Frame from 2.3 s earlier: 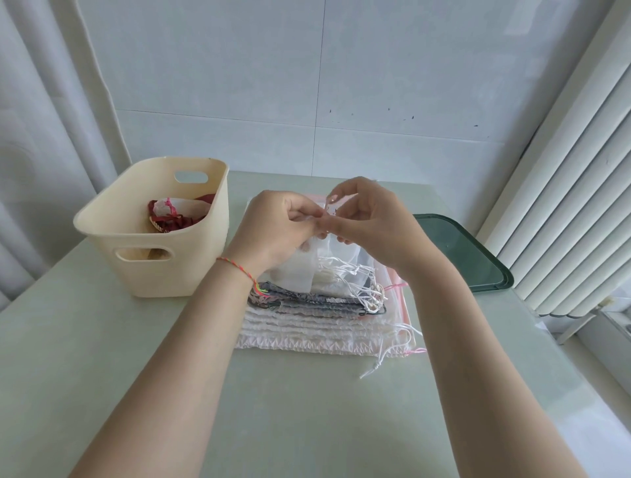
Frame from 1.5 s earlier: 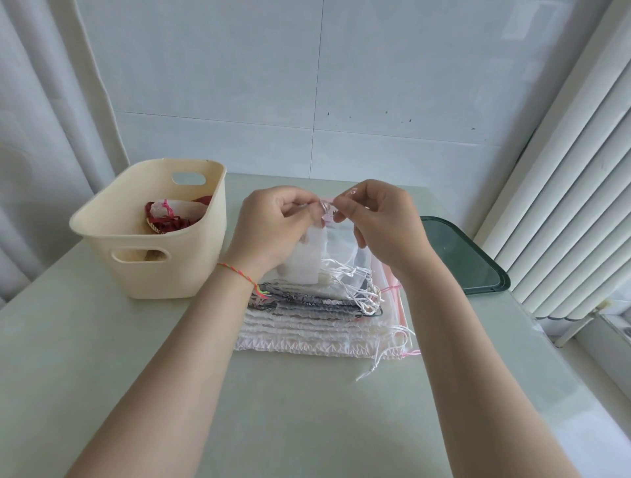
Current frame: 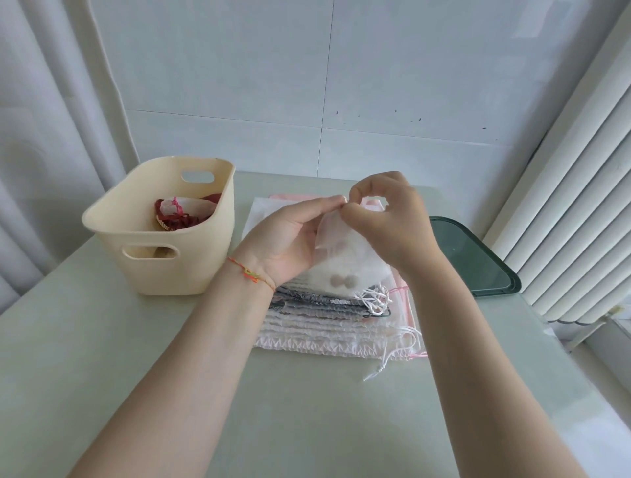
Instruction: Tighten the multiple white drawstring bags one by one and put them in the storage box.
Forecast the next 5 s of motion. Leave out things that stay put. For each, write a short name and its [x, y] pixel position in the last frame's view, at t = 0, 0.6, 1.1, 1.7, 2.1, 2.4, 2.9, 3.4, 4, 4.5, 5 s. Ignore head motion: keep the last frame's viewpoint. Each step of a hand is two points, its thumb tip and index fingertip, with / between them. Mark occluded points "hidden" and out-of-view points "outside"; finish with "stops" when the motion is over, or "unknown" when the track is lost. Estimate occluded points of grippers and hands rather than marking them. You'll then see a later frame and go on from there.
small white drawstring bag with brown beads: [347, 251] [316, 261] [311, 267] [312, 266] [196, 194] hidden hidden hidden hidden hidden hidden
white translucent drawstring bag: hidden hidden hidden hidden [306, 237] [306, 237] [306, 237] [311, 248] [319, 237] stops
left hand: [345, 205]/[356, 213] [332, 204]/[339, 210] [336, 222]/[336, 227] [328, 222]/[327, 218] [162, 165]/[157, 158] [154, 194]/[156, 162] [289, 244]/[309, 241] [306, 265]/[304, 262] [340, 247]/[332, 243] [296, 221]/[293, 239] [287, 239]/[268, 261]
right hand: [341, 204]/[347, 207] [335, 212]/[336, 208] [358, 206]/[359, 205] [334, 194]/[322, 223] [227, 179]/[233, 198] [229, 183]/[231, 185] [351, 245]/[340, 240] [336, 263]/[329, 255] [365, 229]/[360, 230] [364, 231]/[360, 227] [382, 245]/[383, 260]

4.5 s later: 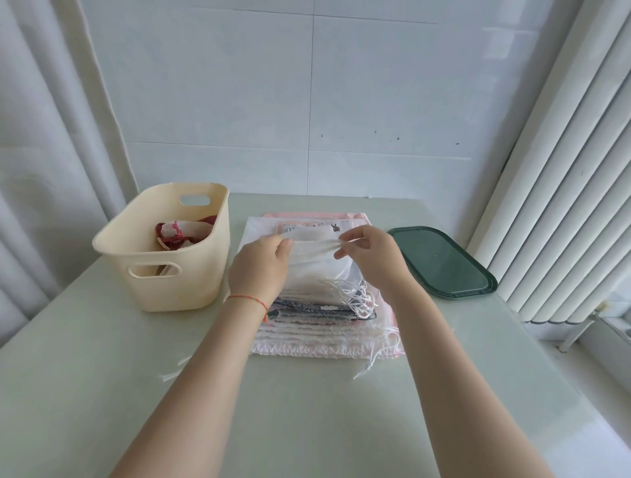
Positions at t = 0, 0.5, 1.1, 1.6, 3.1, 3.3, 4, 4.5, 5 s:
white translucent drawstring bag: [313, 250] [315, 252] [317, 256] [310, 261] [327, 262] [319, 261] [332, 258] [320, 271] [312, 274]
left hand: [286, 235]/[284, 253] [278, 253]/[262, 274] [281, 235]/[291, 244] [299, 236]/[309, 239] [315, 230]/[325, 239] [302, 229]/[312, 240] [335, 258]/[334, 277] [314, 244]/[317, 261] [310, 243]/[313, 244]
right hand: [348, 242]/[344, 238] [365, 254]/[367, 268] [355, 238]/[364, 253] [324, 239]/[333, 263] [342, 222]/[339, 236] [324, 243]/[347, 238] [335, 203]/[315, 209] [324, 252]/[322, 250] [312, 254]/[318, 260]

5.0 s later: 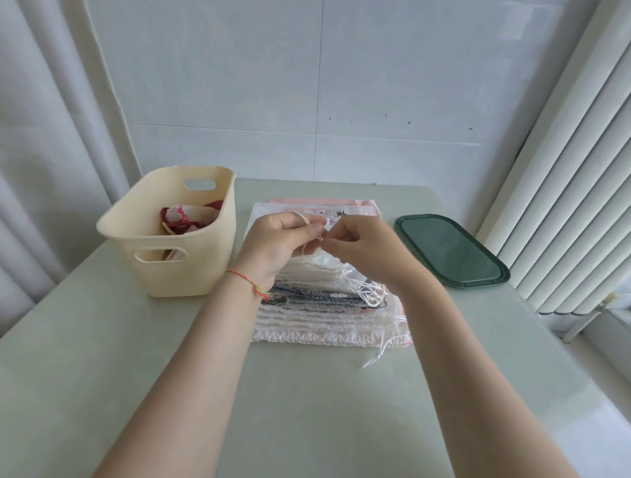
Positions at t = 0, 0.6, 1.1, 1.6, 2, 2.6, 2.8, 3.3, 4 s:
white translucent drawstring bag: [317, 262] [318, 262] [323, 263] [326, 261] [332, 256] [322, 248] [318, 253] [318, 253] [310, 250]
left hand: [320, 229]/[324, 230] [331, 240]/[327, 227] [326, 233]/[330, 225] [322, 223]/[332, 224] [316, 230]/[323, 233] [287, 225]/[296, 234] [286, 224]/[295, 235] [296, 221]/[305, 224] [277, 225]/[264, 239]
right hand: [322, 241]/[328, 247] [337, 239]/[332, 226] [335, 244]/[325, 244] [346, 232]/[337, 244] [359, 215]/[347, 216] [352, 239]/[366, 240] [338, 240]/[350, 236] [346, 239]/[340, 238] [329, 242]/[331, 236]

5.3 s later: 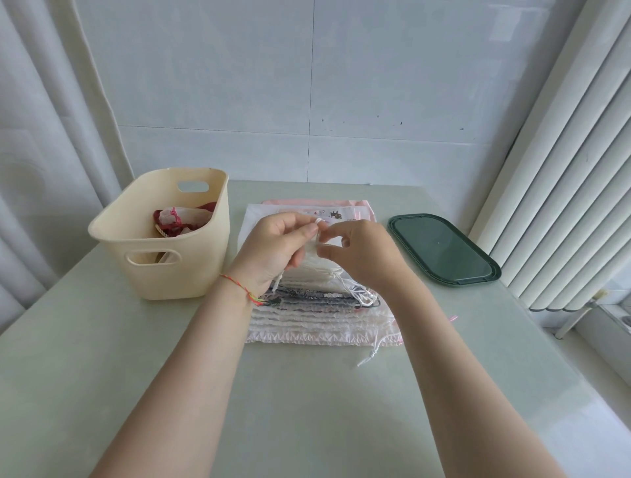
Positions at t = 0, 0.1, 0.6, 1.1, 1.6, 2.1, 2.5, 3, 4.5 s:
white translucent drawstring bag: [314, 261] [312, 262] [315, 260] [325, 252] [320, 260] [312, 260] [315, 266] [315, 265] [321, 256]
left hand: [314, 225]/[326, 227] [316, 221]/[325, 228] [322, 229]/[323, 234] [322, 235]/[327, 248] [313, 235]/[313, 255] [309, 223]/[311, 224] [317, 231]/[305, 229] [313, 232]/[307, 234] [315, 224]/[309, 217]
right hand: [317, 243]/[318, 240] [315, 243]/[318, 239] [324, 245]/[337, 257] [344, 211]/[328, 190] [319, 240]/[319, 239] [320, 235]/[327, 225] [316, 247]/[323, 238] [318, 243]/[322, 239] [331, 237]/[327, 241]

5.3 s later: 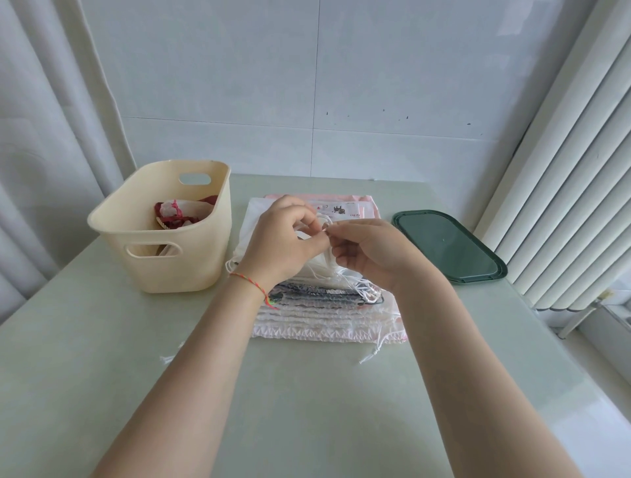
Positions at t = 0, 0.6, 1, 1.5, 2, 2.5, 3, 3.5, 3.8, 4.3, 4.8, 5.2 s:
white translucent drawstring bag: [323, 255] [320, 254] [320, 249] [321, 242] [325, 244] [318, 228] [320, 251] [288, 175] [183, 136] [149, 208] [153, 214] [157, 220]
left hand: [326, 236]/[323, 234] [314, 227]/[312, 241] [297, 214]/[295, 229] [289, 223]/[287, 234] [302, 232]/[294, 237] [308, 227]/[296, 223] [297, 232]/[284, 223] [244, 167]/[248, 173] [126, 194]/[124, 202] [125, 172]/[148, 189] [187, 177]/[190, 213] [294, 218]/[305, 220]
right hand: [327, 232]/[325, 235] [324, 229]/[322, 235] [336, 226]/[334, 224] [357, 217]/[355, 220] [356, 216]/[354, 218] [325, 222]/[334, 222] [339, 237]/[347, 218] [316, 176]/[326, 195] [224, 144]/[225, 153] [195, 216]/[202, 220] [244, 177]/[239, 197] [317, 259]/[307, 247]

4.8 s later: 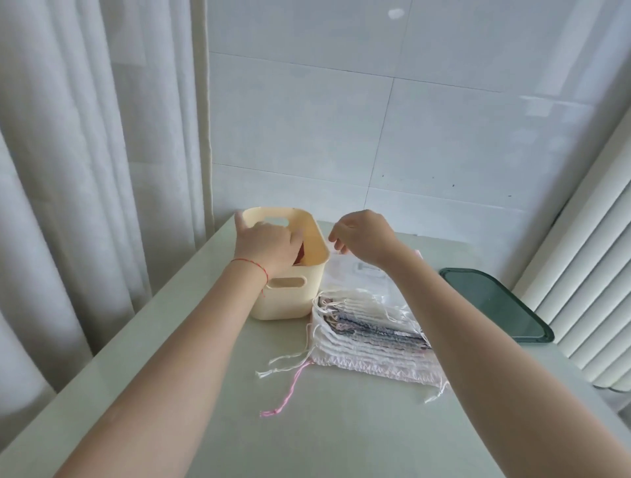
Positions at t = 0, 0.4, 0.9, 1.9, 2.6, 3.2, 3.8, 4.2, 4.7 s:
white translucent drawstring bag: [282, 254] [296, 261] stops
white drawstring bag with gray item: [359, 276] [359, 276] [364, 280] [377, 281] [383, 284] [383, 286] [382, 284] [374, 284] [382, 296]
left hand: [294, 225]/[287, 253] [372, 267]/[377, 269] [356, 292]/[355, 272] [356, 261]/[343, 285] [369, 265]/[363, 280] [344, 278]/[334, 290] [369, 288]/[341, 293] [382, 275]/[371, 296] [385, 286]/[392, 299]
right hand: [341, 231]/[333, 246] [383, 304]/[372, 292] [404, 281]/[396, 283] [457, 281]/[433, 277] [447, 289]/[425, 285] [487, 275]/[458, 282] [430, 273]/[442, 309] [386, 292]/[388, 289] [412, 264]/[400, 272]

